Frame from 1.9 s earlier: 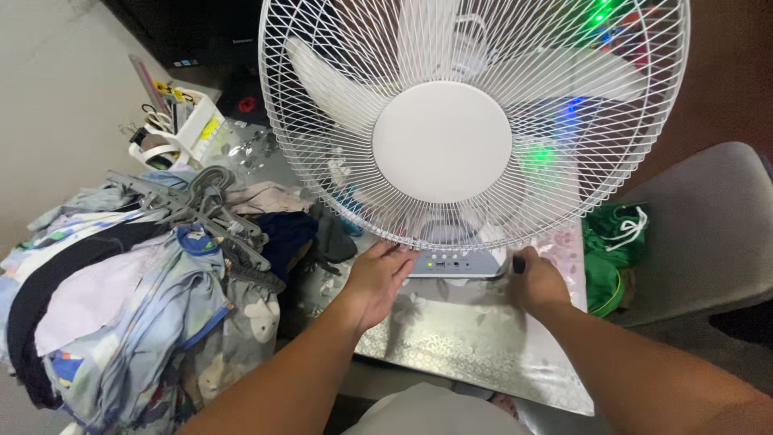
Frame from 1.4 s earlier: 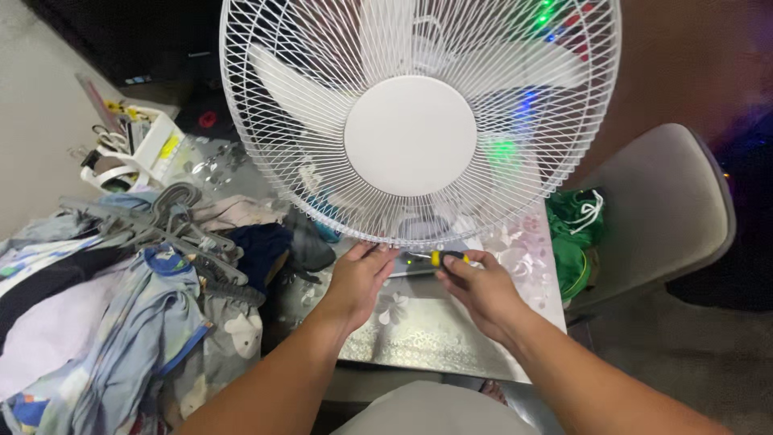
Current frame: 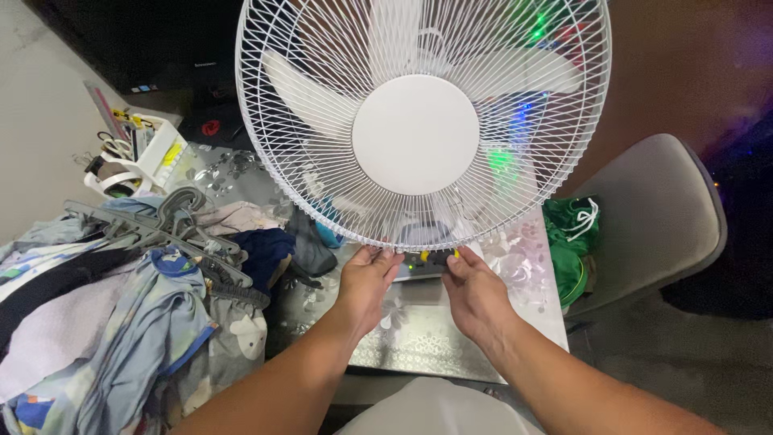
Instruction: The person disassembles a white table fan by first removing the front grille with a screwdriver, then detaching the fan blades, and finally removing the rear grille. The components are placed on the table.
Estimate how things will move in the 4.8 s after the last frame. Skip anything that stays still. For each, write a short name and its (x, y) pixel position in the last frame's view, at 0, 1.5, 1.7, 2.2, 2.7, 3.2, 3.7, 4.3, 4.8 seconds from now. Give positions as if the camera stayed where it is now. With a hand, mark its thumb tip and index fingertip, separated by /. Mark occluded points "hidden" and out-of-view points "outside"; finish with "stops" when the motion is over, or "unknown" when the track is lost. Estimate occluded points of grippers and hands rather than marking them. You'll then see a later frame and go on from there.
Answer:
black and yellow screwdriver: (432, 256) (433, 256) (434, 256) (432, 260) (431, 260) (431, 260) (467, 257) (536, 216) (542, 222)
left hand: (389, 253)/(393, 244) (392, 251)/(393, 247) (392, 253)/(394, 248) (389, 255)/(392, 249) (387, 256)/(392, 249) (388, 255)/(391, 248) (384, 252)/(384, 237) (326, 213)/(316, 204) (335, 221)/(328, 218)
right hand: (455, 256)/(454, 245) (459, 254)/(451, 243) (463, 253)/(452, 251) (460, 254)/(452, 248) (462, 255)/(451, 253) (459, 257)/(451, 250) (488, 248)/(487, 235) (518, 212)/(529, 200) (515, 216)/(528, 209)

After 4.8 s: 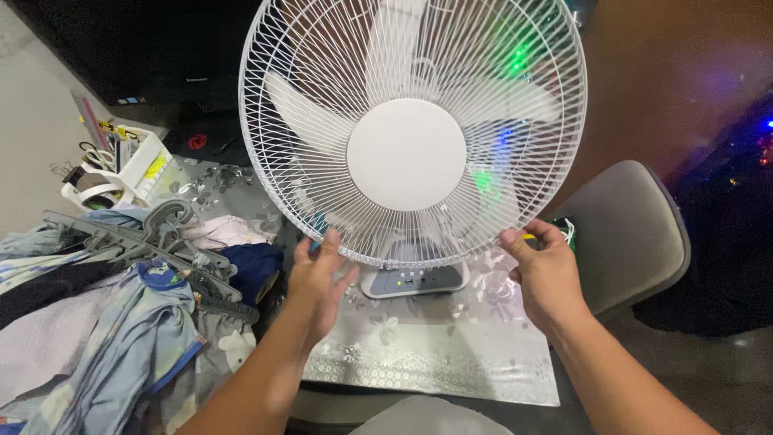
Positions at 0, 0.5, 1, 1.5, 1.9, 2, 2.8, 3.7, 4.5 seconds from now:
black and yellow screwdriver: (529, 238) (512, 251) (512, 260) (503, 270) (494, 268) (494, 268) (485, 263) (527, 202) hidden
white front fan grille: (406, 155) (373, 162) (371, 148) (346, 206) (340, 215) (340, 215) (334, 226) (384, 177) (378, 203)
white plastic grille ring: (413, 106) (405, 108) (412, 107) (417, 79) (420, 114) (419, 117) (402, 133) (445, 82) (427, 120)
white table fan: (412, 152) (409, 151) (409, 148) (404, 150) (405, 152) (405, 152) (405, 152) (442, 111) (458, 103)
white five-blade fan propeller: (405, 140) (380, 142) (380, 137) (378, 139) (379, 139) (379, 139) (379, 139) (427, 94) (447, 83)
white blade lock cap: hidden hidden hidden (373, 143) (376, 144) (376, 144) (376, 144) (424, 98) (444, 86)
left hand: (330, 236)/(322, 232) (343, 236)/(352, 233) (346, 231)/(347, 240) (354, 237)/(353, 238) (358, 240)/(332, 237) (360, 242)/(330, 238) (349, 248)/(324, 256) (403, 199)/(373, 203) (391, 222)/(370, 231)
right hand: (504, 232)/(516, 226) (479, 247)/(503, 242) (473, 250)/(504, 253) (467, 268)/(490, 265) (471, 269)/(482, 260) (472, 269)/(481, 259) (462, 265)/(472, 261) (508, 199)/(507, 204) (494, 222)/(495, 223)

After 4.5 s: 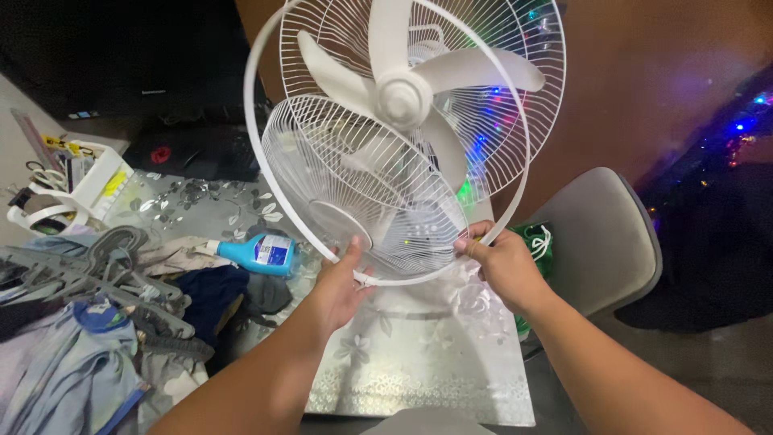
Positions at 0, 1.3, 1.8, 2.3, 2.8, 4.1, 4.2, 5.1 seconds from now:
black and yellow screwdriver: hidden (493, 295) hidden hidden hidden (452, 233) (448, 225) (446, 188)
white front fan grille: (345, 217) (357, 321) (357, 321) (357, 321) (349, 326) (339, 310) (342, 310) (342, 289)
white plastic grille ring: (388, 133) (329, 255) (373, 292) (365, 372) (353, 357) (338, 322) (339, 321) (343, 297)
white table fan: (418, 116) (417, 137) (417, 137) (417, 137) (417, 137) (410, 125) (413, 127) (401, 88)
white five-blade fan propeller: (403, 95) (407, 99) (407, 99) (407, 99) (407, 99) (397, 98) (401, 98) (391, 56)
white blade lock cap: (401, 99) (404, 100) (404, 100) (404, 100) (404, 100) (394, 101) (398, 102) (389, 58)
left hand: (354, 242)/(335, 250) (318, 413)/(305, 396) outside/(295, 422) outside outside (266, 401)/(271, 390) (266, 397)/(271, 384) (290, 363)/(289, 355)
right hand: (459, 242)/(461, 243) (482, 314)/(478, 303) (491, 325)/(494, 308) (469, 369)/(470, 352) (449, 334)/(451, 331) (454, 197)/(442, 202) (454, 192)/(442, 194) (448, 151)/(438, 155)

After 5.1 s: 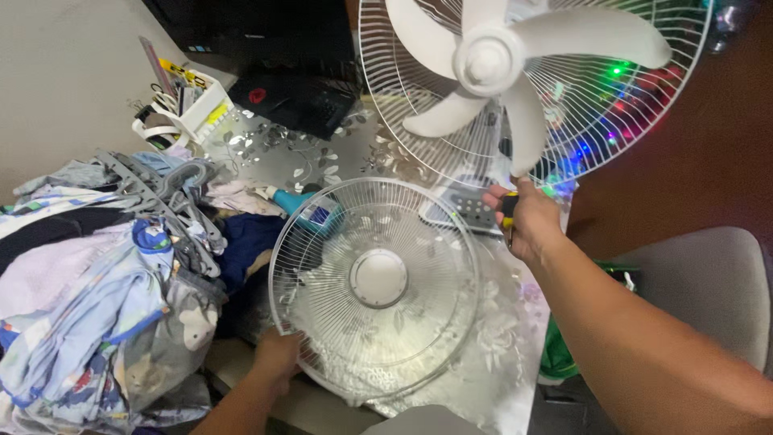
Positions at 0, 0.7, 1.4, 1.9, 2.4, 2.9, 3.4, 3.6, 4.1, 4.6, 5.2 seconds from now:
black and yellow screwdriver: (508, 217) hidden hidden hidden hidden hidden hidden hidden (480, 357) (486, 317) (489, 304)
white front fan grille: (378, 278) (406, 285) (404, 282) (402, 281) (403, 274) (400, 275) (393, 273) (395, 296) stops
white plastic grille ring: (374, 288) (405, 295) (401, 294) (395, 290) (402, 285) (401, 289) (399, 285) (402, 304) stops
blue spray bottle: (307, 210) (307, 210) (307, 210) (310, 203) (337, 166) (349, 174) (351, 170) (352, 179) stops
left hand: (304, 335)/(307, 326) (318, 322)/(312, 306) (314, 245)/(303, 244) (319, 195)/(308, 197) (344, 181)/(321, 171) (350, 194)/(332, 168) (357, 194)/(337, 180) (336, 177)/(318, 170) (362, 228)/(370, 218) (423, 316)/(424, 306) (400, 325)/(399, 315)
right hand: (524, 179)/(512, 179) (496, 331)/(502, 327) (480, 336)/(495, 330) (476, 341)/(495, 334) (471, 340)/(489, 337) (473, 340)/(490, 338) (476, 340)/(500, 336) (485, 341)/(510, 338) (472, 322)/(479, 312) (497, 307)/(503, 320) (489, 327)/(499, 323)

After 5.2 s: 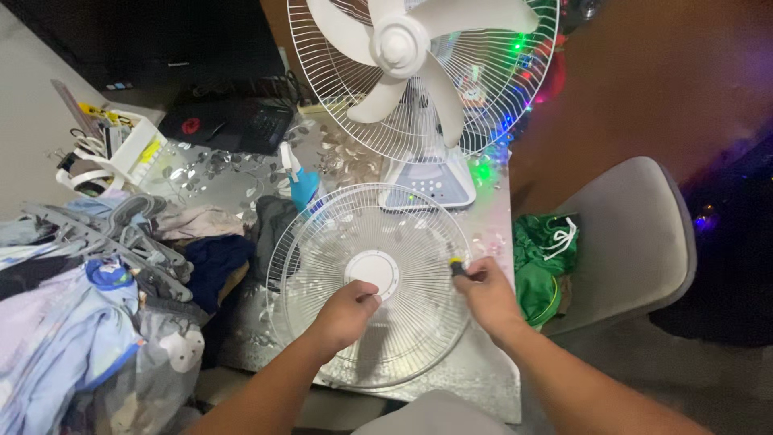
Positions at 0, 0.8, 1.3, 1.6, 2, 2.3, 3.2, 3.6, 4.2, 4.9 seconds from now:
black and yellow screwdriver: (457, 265) (372, 300) (382, 308) stops
white five-blade fan propeller: (400, 47) (400, 47) (400, 47) (400, 47) (417, 57) stops
white blade lock cap: (397, 48) (397, 48) (397, 48) (397, 48) (397, 48) (415, 57) stops
left hand: (377, 299)/(375, 292) (364, 212)/(397, 225) (393, 171)/(389, 163) (400, 108)/(400, 110) (408, 75)/(404, 87) (416, 68)/(411, 90) (420, 67)/(393, 78) (421, 62)/(406, 84) (418, 52)/(409, 86) (422, 61)/(401, 82)
right hand: (459, 283)/(468, 278) (357, 254)/(369, 220) (431, 177)/(430, 172) (450, 138)/(462, 111) (448, 107)/(468, 80) (451, 102)/(464, 79) (451, 101)/(456, 89) (461, 92)/(465, 87) (459, 88)/(461, 81) (456, 93)/(458, 84)

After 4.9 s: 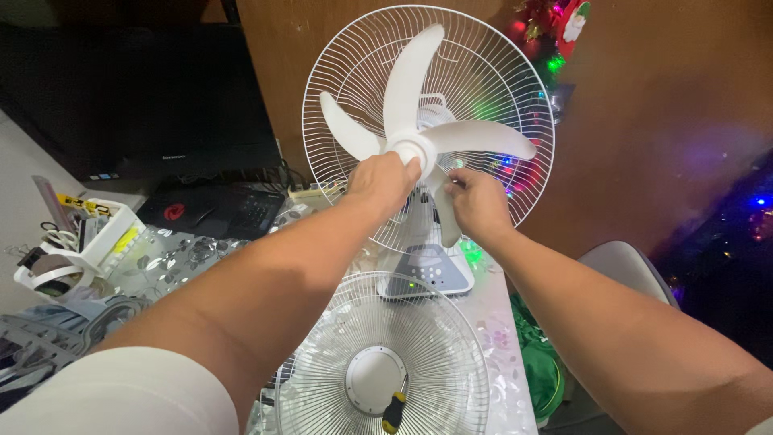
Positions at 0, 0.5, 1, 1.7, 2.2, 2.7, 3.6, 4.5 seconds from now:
left hand: (416, 161)/(395, 177) (416, 167)/(397, 174) (396, 157)/(412, 169) (413, 172)/(395, 154) (401, 156)/(422, 166) (396, 151)/(420, 168) (415, 172)/(391, 169) (404, 158)/(417, 165)
right hand: (448, 186)/(448, 178) (451, 182)/(451, 176) (456, 205)/(460, 200) (467, 183)/(471, 178) stops

